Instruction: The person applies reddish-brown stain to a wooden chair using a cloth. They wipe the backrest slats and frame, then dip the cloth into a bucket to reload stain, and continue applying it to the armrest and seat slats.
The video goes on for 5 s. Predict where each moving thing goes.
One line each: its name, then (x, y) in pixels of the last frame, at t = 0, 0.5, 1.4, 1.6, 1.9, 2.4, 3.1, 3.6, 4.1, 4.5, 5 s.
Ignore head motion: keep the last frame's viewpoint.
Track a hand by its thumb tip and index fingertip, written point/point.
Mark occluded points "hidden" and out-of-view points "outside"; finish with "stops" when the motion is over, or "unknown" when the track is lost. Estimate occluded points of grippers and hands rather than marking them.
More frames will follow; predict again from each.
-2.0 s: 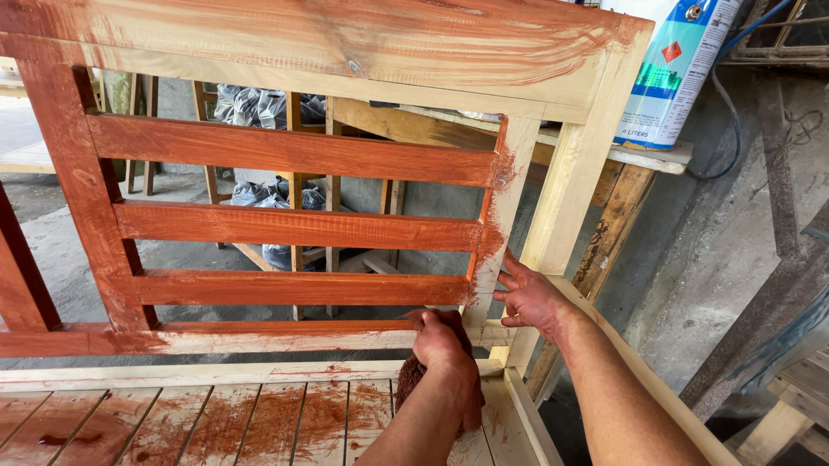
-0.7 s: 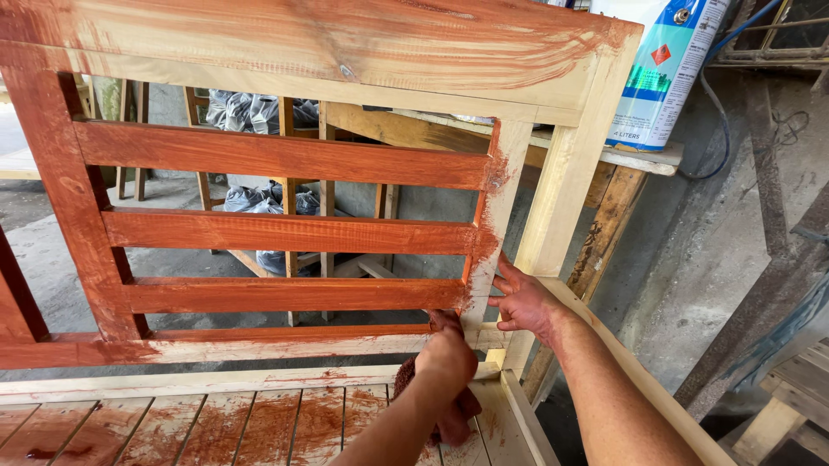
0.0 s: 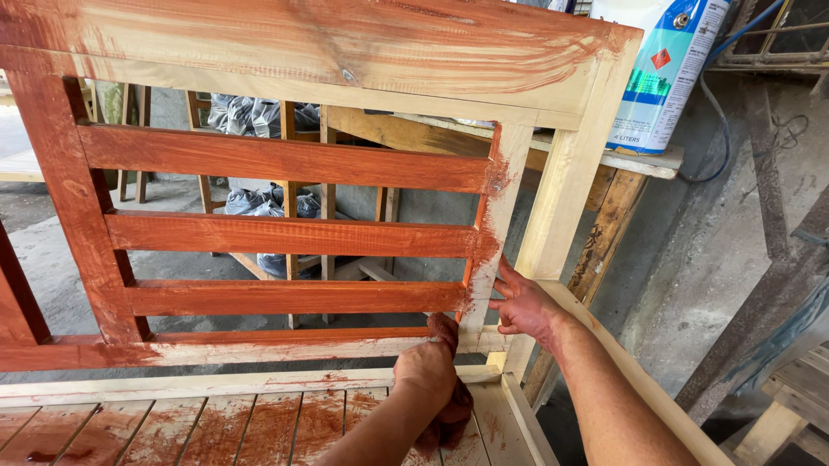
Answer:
reddish-brown stained cloth: (447, 408) (440, 403) (452, 405) (449, 403) (441, 406) (445, 400) (469, 372) (503, 323) (518, 282) (513, 320) (522, 280)
left hand: (443, 366)/(435, 363) (423, 357)/(414, 344) (450, 352)/(445, 341) (449, 364)/(446, 362) (435, 350)/(432, 342) (466, 325)/(465, 320) (480, 311)/(484, 306) (492, 273)/(493, 254) (493, 277)/(481, 250) (492, 271)/(480, 239) (492, 275)/(484, 242)
right hand: (508, 321)/(504, 256) (510, 317)/(507, 256) (511, 322)/(508, 258) (509, 322)/(507, 257) (510, 321)/(507, 258) (508, 320)/(505, 257) (496, 315)/(501, 263) (550, 279)/(534, 280) (544, 186)/(551, 189) (527, 211)/(526, 218) (542, 161)/(535, 166)

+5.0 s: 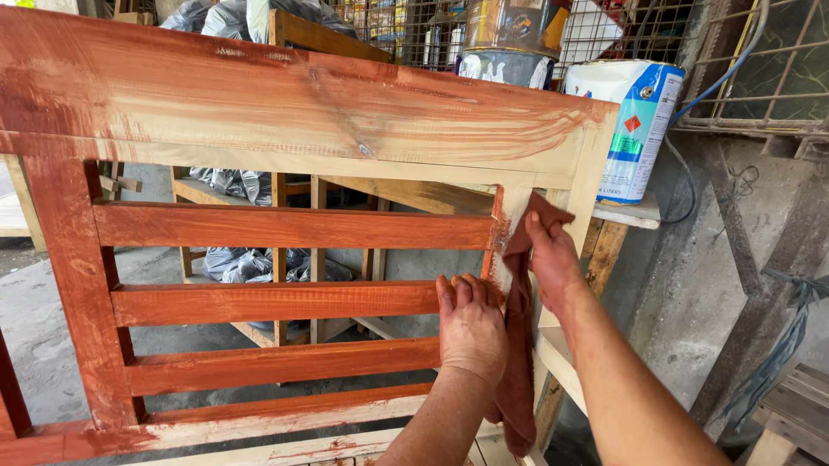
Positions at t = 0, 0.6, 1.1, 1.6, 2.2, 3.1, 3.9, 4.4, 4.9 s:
reddish-brown stained cloth: (519, 324) (506, 431) (523, 306) (511, 398) (510, 395) (524, 406) (496, 429) (497, 430) (503, 418)
right hand: (530, 208)/(522, 212) (505, 349)/(498, 346) (539, 207)/(530, 207) (524, 297)/(525, 293) (525, 300)/(522, 298) (571, 377)/(561, 367) (503, 402)/(497, 383) (510, 388)/(506, 391) (506, 411)/(495, 393)

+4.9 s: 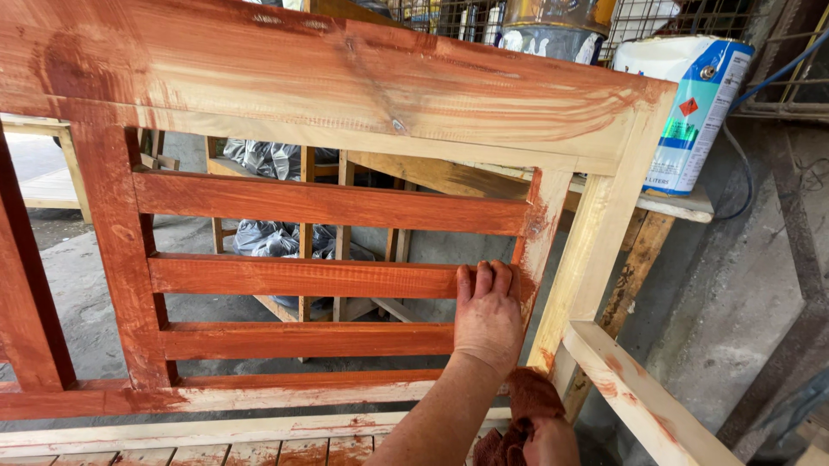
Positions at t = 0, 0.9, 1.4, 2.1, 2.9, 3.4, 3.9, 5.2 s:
reddish-brown stained cloth: (522, 412) (517, 418) (521, 410) (517, 434) (511, 414) (507, 439) (515, 403) (514, 328)
left hand: (508, 313)/(504, 274) (509, 313)/(503, 273) (505, 312)/(501, 277) (505, 309)/(502, 272) (507, 308)/(504, 267) (505, 306)/(502, 277) (503, 297)/(504, 259) (490, 290)/(490, 253)
right hand: (525, 405)/(515, 385) (524, 388)/(518, 382) (521, 409)/(521, 398) (537, 392)/(531, 376) (522, 371)/(523, 366) (517, 415)/(527, 407) (526, 378)/(542, 354) (527, 313)/(525, 291)

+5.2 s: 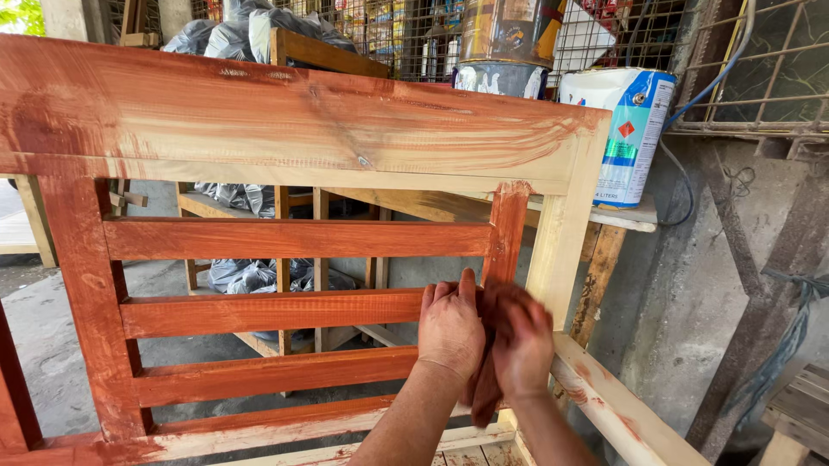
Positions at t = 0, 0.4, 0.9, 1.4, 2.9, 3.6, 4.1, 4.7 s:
reddish-brown stained cloth: (494, 343) (479, 400) (502, 258) (503, 304) (506, 426) (493, 427) (503, 429) (459, 436)
left hand: (467, 308)/(465, 271) (467, 312)/(464, 273) (469, 307)/(467, 276) (473, 305)/(466, 271) (487, 307)/(481, 270) (486, 304)/(481, 270) (486, 307)/(481, 268) (475, 337)/(491, 289)
right hand: (504, 326)/(501, 305) (497, 369)/(499, 356) (521, 211)/(520, 189) (515, 264)/(510, 240) (539, 380)/(542, 372) (499, 406)/(506, 397) (515, 395)/(522, 385) (463, 397)/(475, 388)

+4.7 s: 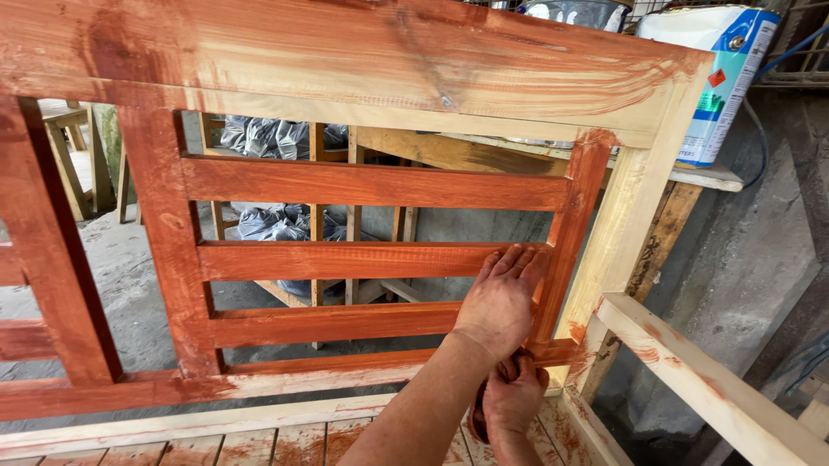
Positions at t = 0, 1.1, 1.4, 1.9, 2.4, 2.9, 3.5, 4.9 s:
reddish-brown stained cloth: (492, 391) (417, 377) (420, 397) (411, 400) (422, 404) (417, 405) (438, 415) (552, 322)
left hand: (519, 298)/(538, 251) (406, 363)/(372, 361) (395, 349)/(393, 343) (366, 363)/(351, 350) (421, 364)/(387, 348) (401, 358)/(387, 353) (417, 383)/(409, 383) (393, 393)/(398, 379)
right hand: (497, 355)/(509, 347) (427, 342)/(432, 337) (441, 346)/(418, 348) (432, 367)/(412, 362) (441, 359)/(433, 354) (447, 370)/(423, 387) (456, 378)/(444, 371) (535, 320)/(557, 309)

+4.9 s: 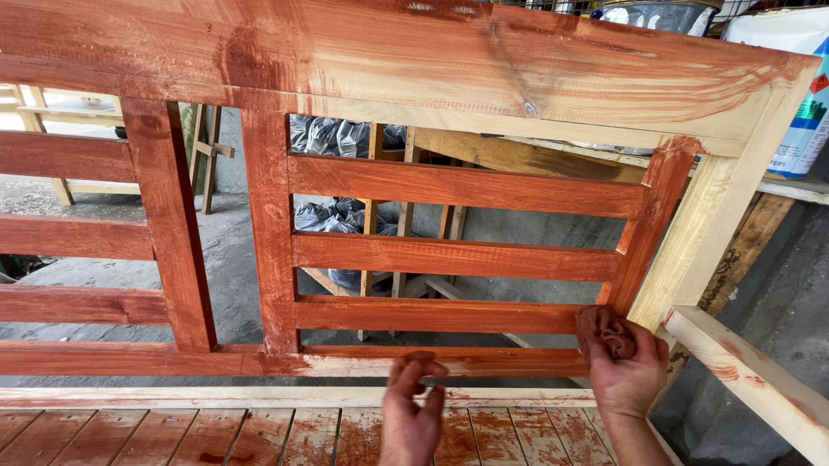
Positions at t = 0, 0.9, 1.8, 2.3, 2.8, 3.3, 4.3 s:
reddish-brown stained cloth: (606, 334) (439, 316) (344, 375) (507, 374) (428, 377) (269, 361) (439, 374)
left hand: (440, 389)/(447, 375) (332, 392)/(348, 370) (266, 368)/(279, 342) (274, 375)/(291, 349) (257, 371)/(270, 346) (219, 372)/(228, 340) (233, 372)/(249, 338)
right hand: (588, 330)/(611, 320) (420, 325)/(447, 308) (340, 410)/(326, 381) (497, 410)/(497, 369) (423, 422)/(412, 378) (242, 404)/(246, 377) (440, 424)/(429, 375)

